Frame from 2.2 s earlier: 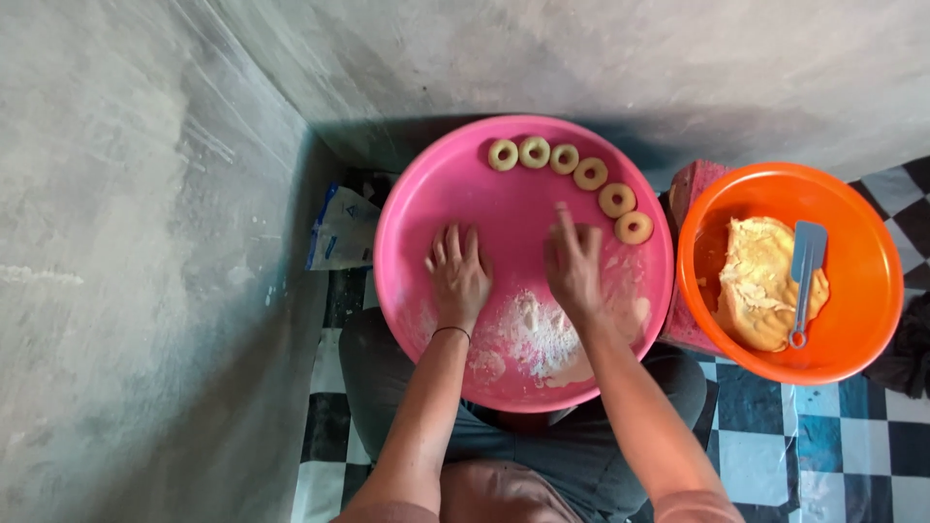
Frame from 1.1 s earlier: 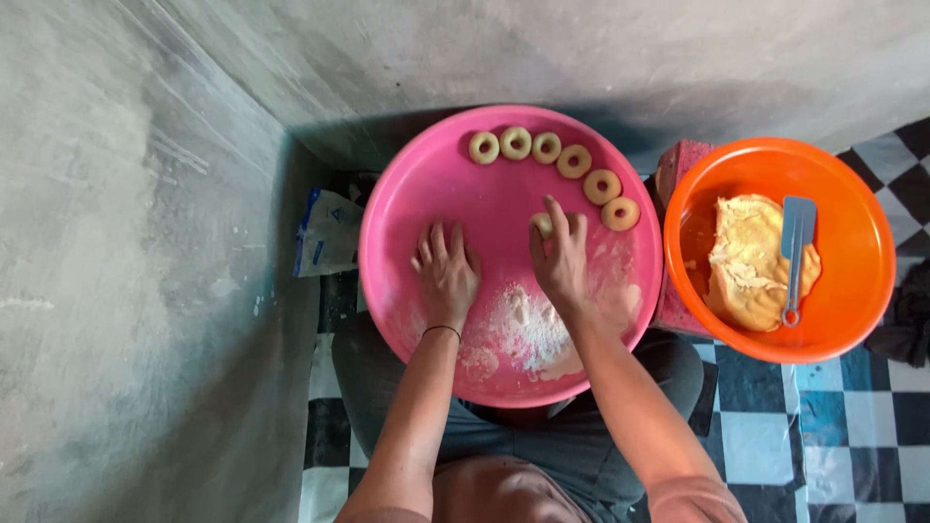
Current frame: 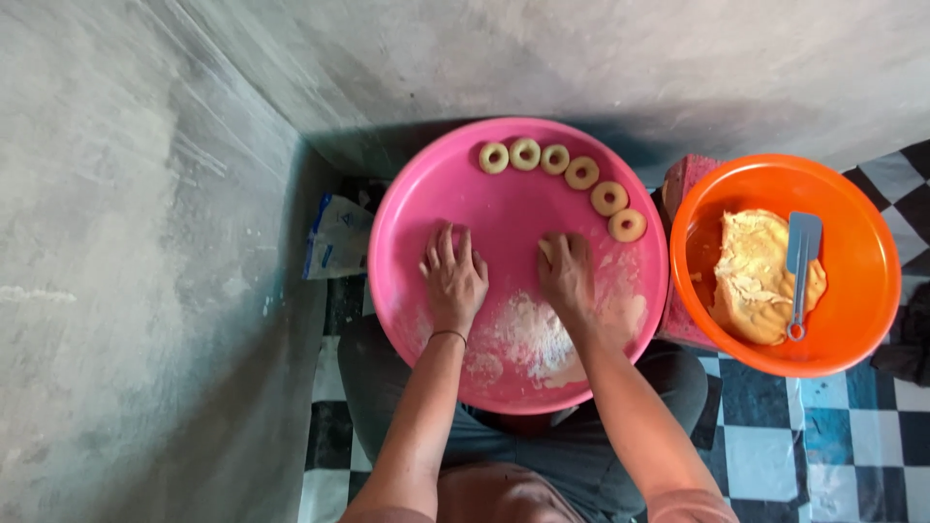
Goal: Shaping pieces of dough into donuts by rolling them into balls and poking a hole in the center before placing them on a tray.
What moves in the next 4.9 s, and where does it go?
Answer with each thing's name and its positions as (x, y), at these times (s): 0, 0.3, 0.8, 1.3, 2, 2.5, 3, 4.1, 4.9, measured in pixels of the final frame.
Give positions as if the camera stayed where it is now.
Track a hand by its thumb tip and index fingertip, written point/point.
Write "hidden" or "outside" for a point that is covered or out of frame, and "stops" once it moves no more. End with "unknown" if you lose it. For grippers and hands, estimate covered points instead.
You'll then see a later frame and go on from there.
small pale yellow dough piece: (546, 248) (545, 249) (549, 244) (540, 238) (544, 240) (548, 241) hidden (571, 297) (515, 356)
left hand: (474, 255)/(468, 233) (473, 255)/(467, 232) (473, 255)/(468, 235) (472, 255)/(468, 232) (473, 255)/(469, 233) (472, 253)/(468, 232) (473, 254)/(467, 232) (478, 259)/(482, 246) (488, 305)/(539, 272)
right hand: (539, 247)/(546, 234) (536, 248)/(541, 235) (539, 246)/(548, 228) (536, 240)/(543, 208) (539, 245)/(537, 223) (541, 245)/(547, 223) (540, 243)/(548, 210) (586, 296)/(572, 262) (495, 390)/(501, 294)

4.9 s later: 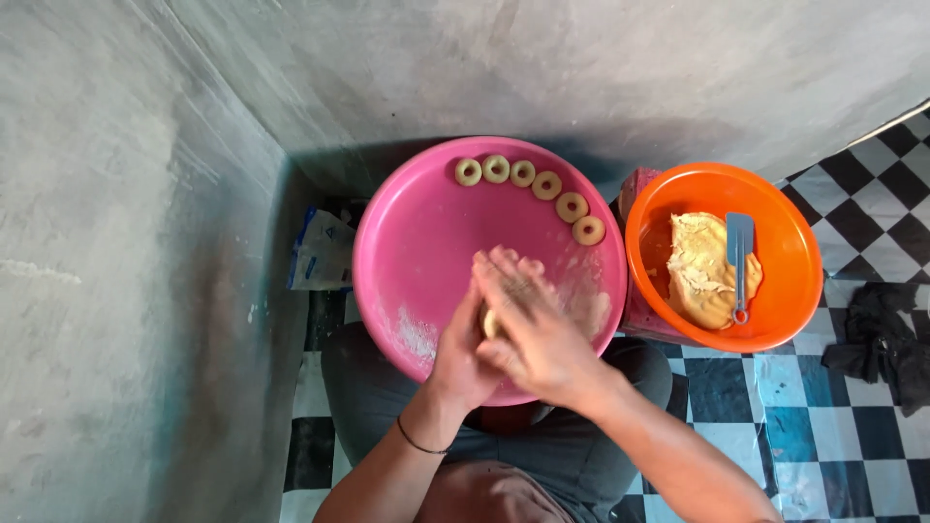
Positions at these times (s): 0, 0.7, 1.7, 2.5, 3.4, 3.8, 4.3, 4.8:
small pale yellow dough piece: (493, 323) hidden hidden hidden (502, 349) (513, 334) (508, 341) (505, 342)
left hand: (468, 280)/(512, 254) (512, 318)/(518, 271) (474, 298)/(537, 258) (477, 292)/(525, 251) (477, 280)/(534, 263) (480, 280)/(544, 258) (461, 278)/(520, 251) (455, 272)/(511, 242)
right hand: (476, 349)/(479, 266) (503, 317)/(498, 247) (478, 403)/(456, 329) (486, 373)/(479, 296) (480, 376)/(492, 315) (491, 354)/(520, 280) (483, 363)/(504, 286) (483, 367)/(489, 299)

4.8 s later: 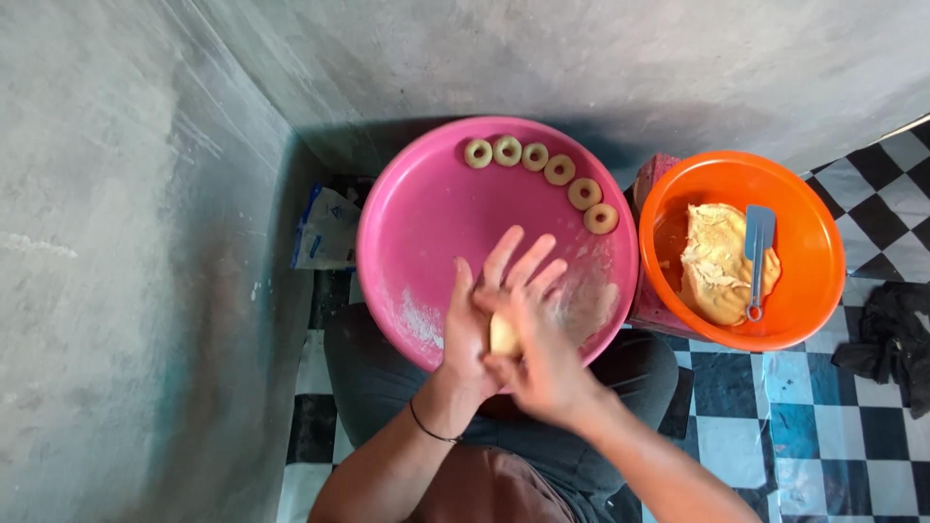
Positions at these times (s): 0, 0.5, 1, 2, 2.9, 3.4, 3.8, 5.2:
small pale yellow dough piece: (506, 334) (503, 338) (503, 348) (516, 331) (524, 318) (503, 326) (498, 327) (515, 344)
left hand: (455, 260)/(515, 230) (456, 263)/(520, 235) (464, 271)/(534, 246) (467, 272)/(536, 253) (463, 268)/(523, 243) (475, 269)/(526, 246) (466, 267)/(523, 239) (513, 282)/(562, 268)
right hand: (482, 360)/(490, 290) (483, 367)/(488, 297) (487, 386)/(487, 313) (493, 347)/(498, 284) (512, 343)/(562, 261) (519, 357)/(530, 287) (502, 375)/(508, 309) (487, 359)/(504, 278)

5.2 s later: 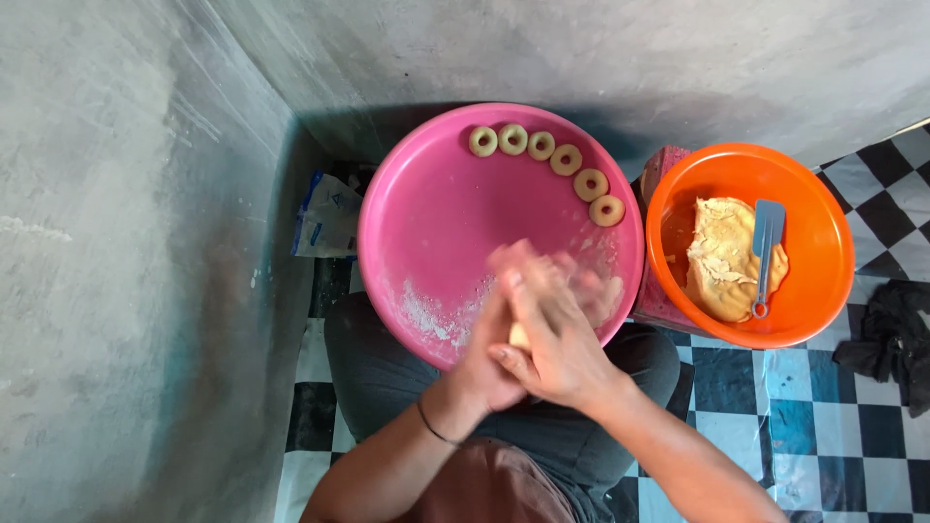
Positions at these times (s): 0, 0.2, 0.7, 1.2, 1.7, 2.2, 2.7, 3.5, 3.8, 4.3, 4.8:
small pale yellow dough piece: (519, 337) hidden hidden hidden hidden (535, 298) (538, 272) (517, 228) hidden hidden hidden
left hand: (518, 274)/(568, 261) (478, 262)/(547, 244) (489, 268)/(564, 259) (491, 270)/(560, 269) (565, 320)/(611, 302) (513, 263)/(565, 253) (459, 222)/(445, 202) stops
right hand: (489, 351)/(509, 270) (480, 378)/(492, 332) (488, 376)/(487, 313) (489, 378)/(498, 321) (507, 353)/(519, 322) (522, 330)/(535, 282) (545, 278)/(544, 250) (508, 235)/(505, 227) (534, 222)/(514, 222) (525, 233)/(519, 223) (505, 237)/(505, 231)

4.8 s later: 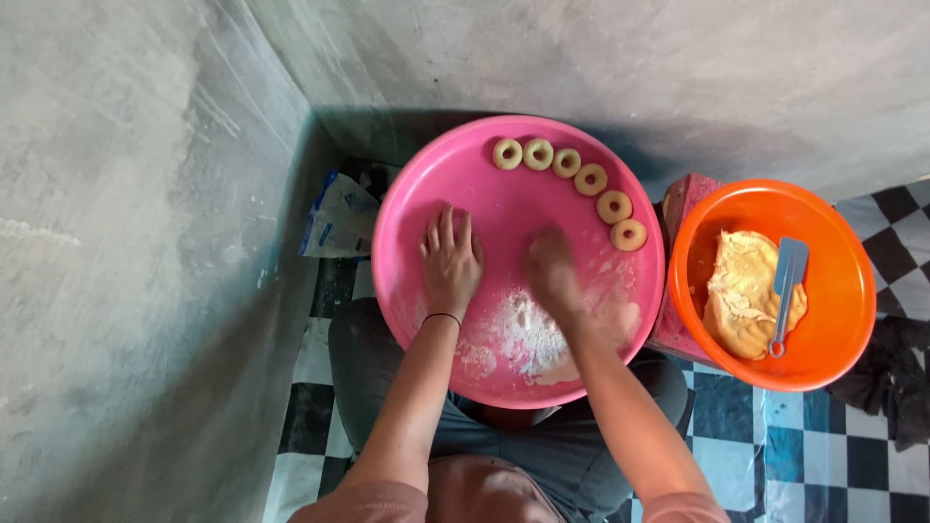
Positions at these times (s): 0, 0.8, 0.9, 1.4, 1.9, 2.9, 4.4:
small pale yellow dough piece: hidden (558, 256) (572, 279) (560, 308) (544, 349) (526, 372) (534, 368)
left hand: (473, 236)/(469, 217) (472, 236)/(465, 215) (472, 237)/(467, 216) (510, 257)/(551, 249) (509, 278)/(575, 257) (499, 288)/(563, 258) (515, 303)/(579, 285)
right hand: (522, 251)/(522, 243) (539, 269)/(560, 231) (600, 269)/(571, 242) (527, 349)/(521, 311) (519, 372)/(531, 288) (500, 398)/(516, 318) (585, 374)/(586, 332)

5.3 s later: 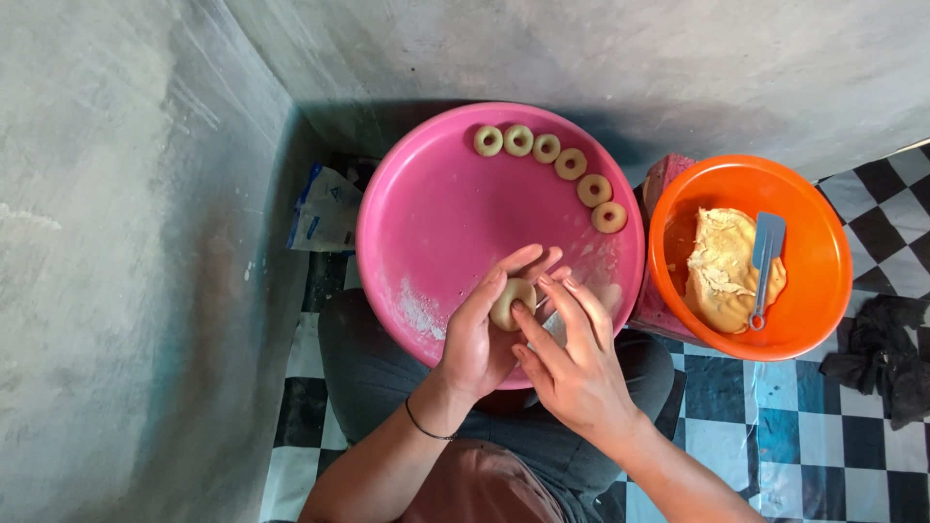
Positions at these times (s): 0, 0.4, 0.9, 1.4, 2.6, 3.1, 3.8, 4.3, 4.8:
small pale yellow dough piece: (513, 305) (526, 326) (527, 319) (525, 320) (522, 324) (520, 330) (515, 405) (508, 449) (506, 450)
left hand: (497, 272)/(535, 246) (509, 286)/(541, 253) (529, 334)/(527, 320) (525, 331)/(520, 328) (511, 315)/(519, 319) (509, 315)/(512, 329) (505, 386)/(527, 391) (490, 429)/(513, 442) (492, 426)/(514, 435)
right hand: (516, 338)/(513, 302) (523, 331)/(533, 297) (533, 326)/(523, 292) (531, 326)/(517, 294) (525, 326)/(513, 296) (523, 332)/(515, 301) (524, 401)/(512, 376) (521, 444)/(512, 416) (521, 445)/(502, 423)

